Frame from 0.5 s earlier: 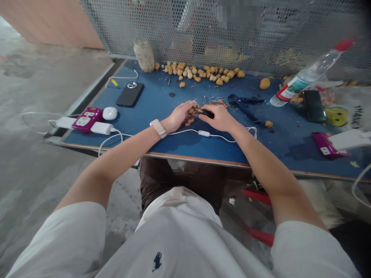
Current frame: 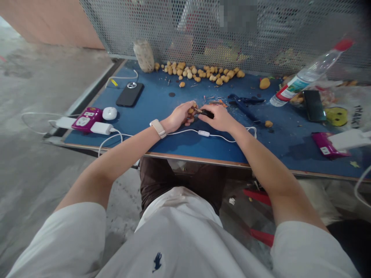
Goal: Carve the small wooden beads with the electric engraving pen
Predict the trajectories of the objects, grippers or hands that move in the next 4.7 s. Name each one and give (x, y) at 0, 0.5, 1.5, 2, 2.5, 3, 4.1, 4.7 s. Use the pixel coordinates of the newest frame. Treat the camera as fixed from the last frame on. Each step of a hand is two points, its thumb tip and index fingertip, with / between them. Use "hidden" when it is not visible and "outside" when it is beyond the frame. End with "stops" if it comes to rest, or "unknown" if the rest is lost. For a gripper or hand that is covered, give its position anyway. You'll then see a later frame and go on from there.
left hand: (194, 100)/(194, 109) (194, 100)/(194, 109) (196, 97)/(194, 107) (190, 96)/(193, 104) (192, 95)/(191, 105) (188, 97)/(191, 106) (187, 96)/(193, 107) (185, 91)/(188, 105)

